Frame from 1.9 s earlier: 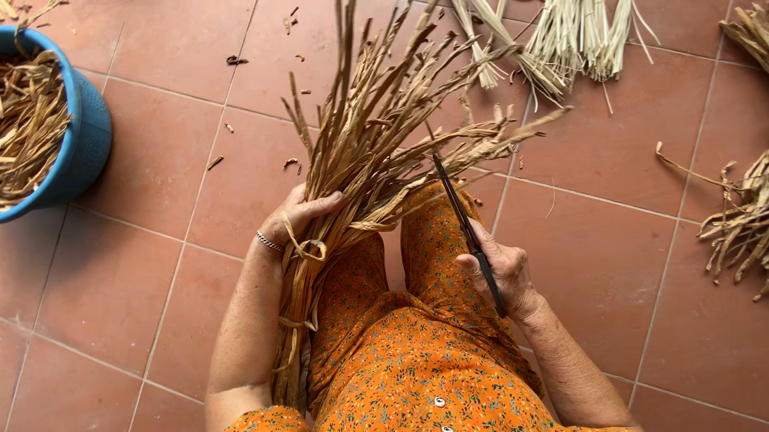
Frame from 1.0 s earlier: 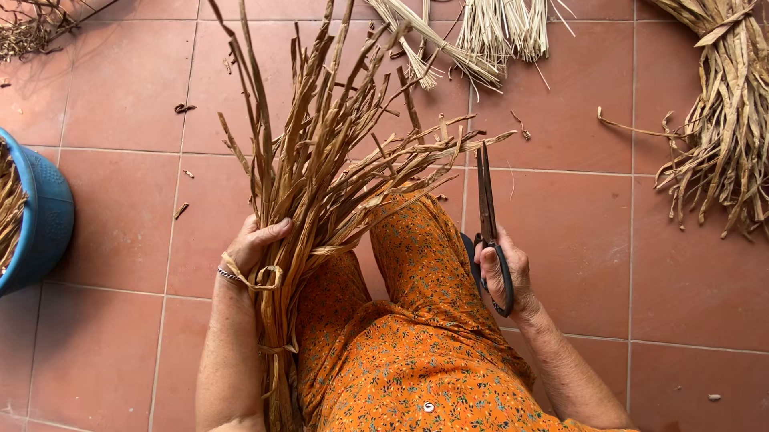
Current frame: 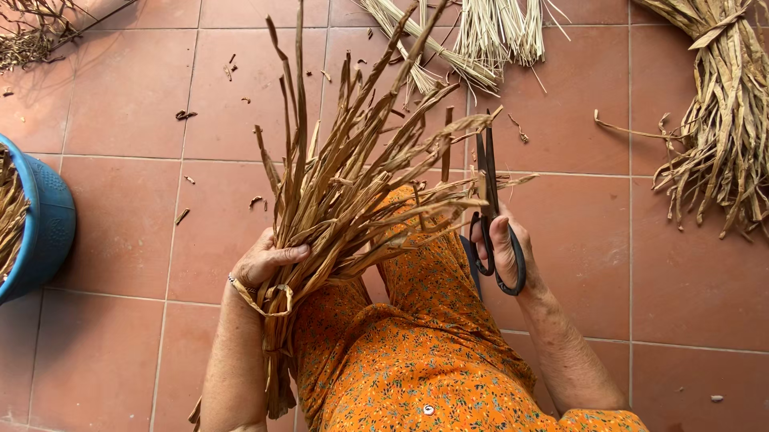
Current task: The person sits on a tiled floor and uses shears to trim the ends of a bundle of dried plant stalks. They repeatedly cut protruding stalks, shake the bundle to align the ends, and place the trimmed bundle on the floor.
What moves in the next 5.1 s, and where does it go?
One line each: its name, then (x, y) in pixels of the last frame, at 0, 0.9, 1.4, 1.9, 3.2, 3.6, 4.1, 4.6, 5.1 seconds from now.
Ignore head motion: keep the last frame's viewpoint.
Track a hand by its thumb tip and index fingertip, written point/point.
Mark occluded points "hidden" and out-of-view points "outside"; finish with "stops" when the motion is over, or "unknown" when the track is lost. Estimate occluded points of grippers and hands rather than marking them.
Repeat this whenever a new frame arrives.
large black-handled shears: (490, 214) (448, 268) (444, 279) (418, 274) (419, 273) (436, 263) (442, 269) (458, 230) (478, 230)
tied bundle of dried brown stalks: (310, 238) (322, 248) stops
left hand: (308, 250)/(315, 231) (315, 231)/(323, 212) (312, 224)/(315, 204) (316, 225)/(323, 211) (321, 224)/(330, 222) (298, 218)/(311, 220) (290, 221)/(306, 221) (295, 232)/(303, 227) (314, 242)/(320, 227)
right hand: (504, 222)/(476, 203) (455, 295)/(442, 245) (443, 289)/(436, 277) (432, 275)/(406, 265) (427, 274)/(406, 266) (451, 255)/(422, 260) (455, 275)/(428, 259) (483, 241)/(441, 217) (490, 256)/(466, 214)

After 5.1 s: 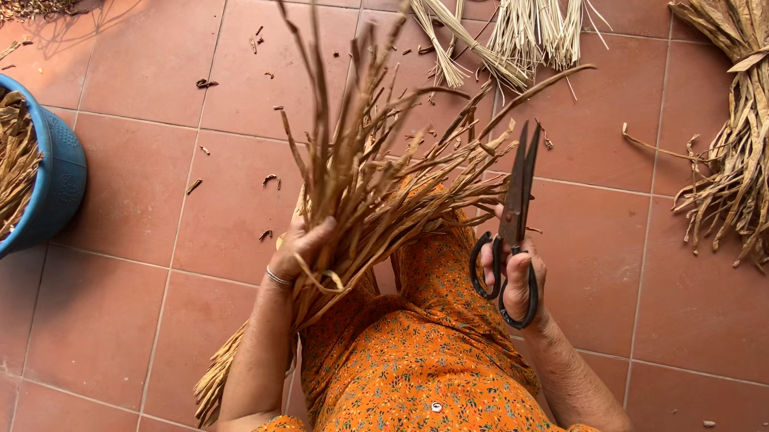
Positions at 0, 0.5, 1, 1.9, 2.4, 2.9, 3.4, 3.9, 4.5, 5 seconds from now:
large black-handled shears: (512, 230) (476, 258) (478, 269) (472, 270) (481, 272) (484, 228) (496, 206) (499, 255) (532, 232) (464, 259)
tied bundle of dried brown stalks: (339, 234) (353, 266) (355, 268) (357, 262) (362, 265) (360, 267) (359, 267) (357, 276) (355, 282) (355, 284)
left hand: (335, 223)/(340, 207) (412, 317)/(406, 243) (365, 206)/(339, 183) (344, 213)/(334, 158) (353, 206)/(351, 182) (372, 219)/(370, 191) (372, 220)/(371, 197) (366, 215)/(364, 196) (365, 215)/(366, 201) (362, 210)/(367, 198)
right hand: (524, 259)/(497, 212) (471, 269)/(466, 247) (471, 285)/(472, 253) (461, 287)/(469, 250) (482, 287)/(470, 255) (540, 236)/(458, 216) (529, 214)/(467, 201) (509, 287)/(488, 232) (543, 253)/(510, 216) (477, 296)/(454, 238)

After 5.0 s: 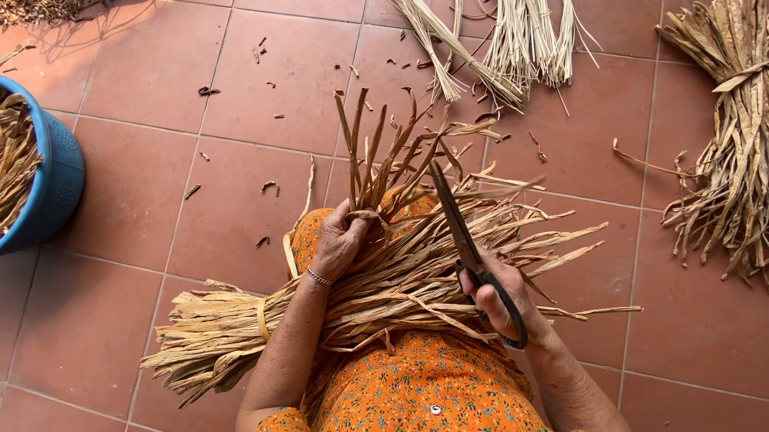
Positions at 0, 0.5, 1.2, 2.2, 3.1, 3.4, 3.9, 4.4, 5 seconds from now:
large black-handled shears: (471, 258) (470, 247) (477, 244) (494, 235) (467, 277) (464, 284) stops
left hand: (369, 212)/(374, 202) (371, 213)/(374, 203) (379, 221)/(380, 213) (376, 222)/(379, 212) (350, 198)/(345, 180) (328, 191)/(334, 187) (272, 153)/(285, 158) (347, 242)/(334, 246) (395, 173)/(402, 169)
right hand: (484, 292)/(460, 240) (481, 265)/(458, 240) (470, 261)/(466, 228) (490, 246)/(480, 224) (455, 296)/(456, 258) (453, 300)/(454, 260) (454, 302)/(458, 261) (452, 301)/(456, 259) (448, 301)/(451, 260)

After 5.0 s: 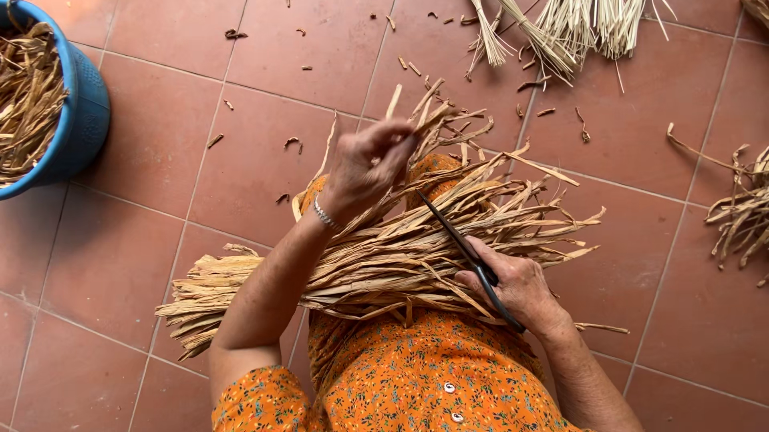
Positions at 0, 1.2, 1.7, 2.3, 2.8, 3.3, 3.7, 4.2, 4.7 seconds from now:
large black-handled shears: (475, 263) (496, 259) (498, 256) (504, 257) (475, 277) (487, 263) (501, 273) (503, 277) (503, 295)
tied bundle of dried brown stalks: (375, 251) (360, 248) (359, 249) (358, 246) (356, 249) (355, 246) (355, 251) (358, 248) (354, 245)
left hand: (413, 139)/(421, 136) (414, 226)/(406, 225) (408, 228)/(406, 226) (399, 224)/(400, 215) (394, 222)/(403, 221) (401, 223)/(399, 212) (406, 232)/(394, 218) (394, 208)/(390, 204) (384, 193)/(368, 163)
right hand: (459, 278)/(467, 236) (480, 271)/(488, 238) (484, 272)/(494, 238) (494, 282)/(497, 237) (467, 301)/(467, 245) (477, 279)/(480, 242) (493, 288)/(496, 257) (491, 298)/(499, 255) (491, 319)/(498, 271)

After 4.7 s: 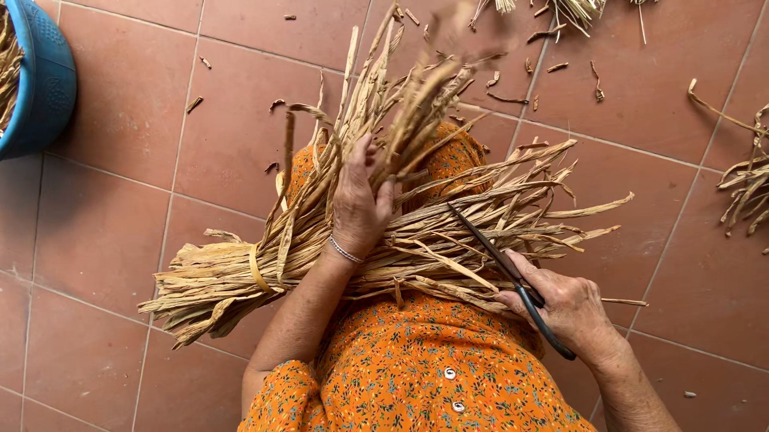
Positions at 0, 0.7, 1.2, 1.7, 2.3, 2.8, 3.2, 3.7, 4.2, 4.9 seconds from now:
large black-handled shears: (513, 276) (510, 276) (502, 268) (485, 268) (542, 234) (551, 259) (530, 253) (530, 269) (513, 279) (513, 278)
tied bundle of dried brown stalks: (357, 227) (359, 226) (355, 229) (353, 226) (354, 221) (357, 202) stops
left hand: (388, 170)/(370, 139) (444, 182)/(434, 187) (437, 166)/(436, 162) (468, 175)/(466, 170) (410, 226)/(403, 215) (374, 155)/(375, 152) (434, 211)/(423, 197) (430, 196)/(426, 195) (431, 188)/(430, 199) (421, 210)/(422, 207)
right hand: (501, 300)/(509, 251) (493, 297)/(504, 250) (488, 315)/(501, 239) (470, 285)/(478, 232) (539, 259)/(533, 213) (539, 284)/(543, 235) (516, 269)/(523, 231) (520, 292)/(523, 247) (501, 296)/(508, 256) (500, 294)/(510, 256)

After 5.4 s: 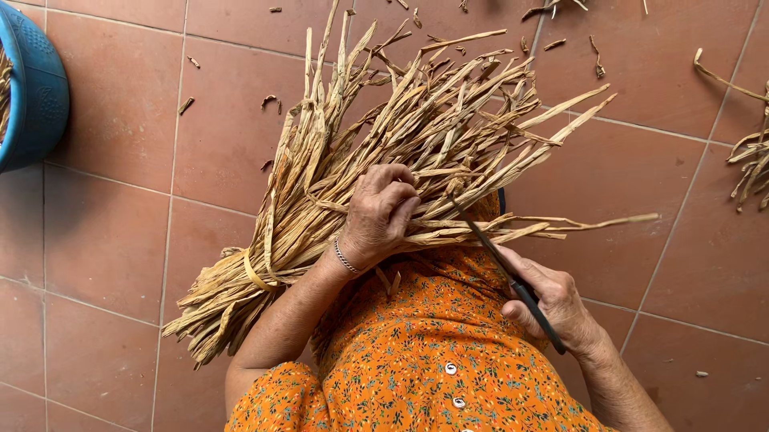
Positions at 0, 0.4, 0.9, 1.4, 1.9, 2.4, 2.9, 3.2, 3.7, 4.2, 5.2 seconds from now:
large black-handled shears: (511, 276) (495, 270) (527, 240) (508, 256) (478, 220) (478, 214) (475, 216) (476, 215) (501, 214) (544, 229) (533, 238)
tied bundle of dried brown stalks: (341, 199) (344, 201) (341, 189) (335, 184) (336, 186) (335, 183) (336, 181) (335, 180) stops
left hand: (417, 200)/(411, 201) (424, 209)/(417, 204) (390, 223)/(394, 182) (361, 176)/(362, 157) (356, 174)/(359, 163) (358, 177)/(361, 160) (355, 174)/(359, 161) (360, 180)/(364, 161) (351, 170)/(355, 155) (330, 166)/(333, 155) (340, 171)/(341, 157)
right hand: (502, 309)/(501, 245) (483, 288)/(488, 242) (521, 266)/(524, 220) (503, 286)/(502, 229) (480, 242)/(473, 199) (468, 236)/(474, 192) (470, 237)/(468, 199) (472, 233)/(469, 194) (505, 227)/(484, 205) (544, 258)/(538, 209) (525, 262)/(527, 214)

